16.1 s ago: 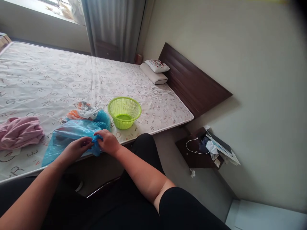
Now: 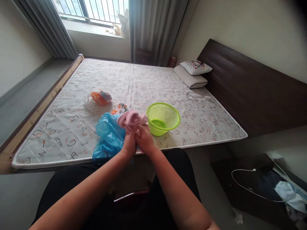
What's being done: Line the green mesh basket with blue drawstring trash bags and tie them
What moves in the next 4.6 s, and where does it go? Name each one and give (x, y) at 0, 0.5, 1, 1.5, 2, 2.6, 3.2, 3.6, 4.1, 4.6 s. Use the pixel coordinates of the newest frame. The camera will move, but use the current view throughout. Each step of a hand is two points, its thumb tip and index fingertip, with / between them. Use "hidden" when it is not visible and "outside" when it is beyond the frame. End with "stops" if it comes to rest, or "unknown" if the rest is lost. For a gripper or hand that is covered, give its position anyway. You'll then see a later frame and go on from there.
blue drawstring trash bag: (108, 136) (108, 136) (112, 132) (118, 132) (122, 132) (123, 134) (127, 134) (125, 133) (122, 131) (125, 132)
pink towel: (131, 120) (75, 121) (86, 127) stops
right hand: (134, 133)/(133, 123) (136, 140)/(135, 140) unknown

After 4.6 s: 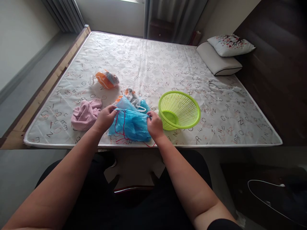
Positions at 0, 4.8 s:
blue drawstring trash bag: (130, 123) (181, 112)
left hand: (118, 111)/(119, 111) (169, 95)/(169, 93)
right hand: (149, 117)/(145, 115) (209, 112)/(205, 109)

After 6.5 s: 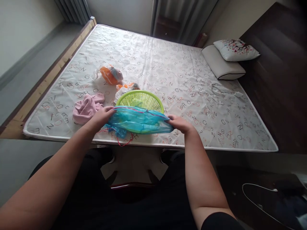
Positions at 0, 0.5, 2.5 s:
green mesh basket: (140, 110) (139, 110) (141, 126)
blue drawstring trash bag: (139, 120) (138, 120) (142, 127)
right hand: (163, 120)/(164, 120) (168, 116)/(165, 113) (161, 110)/(159, 109)

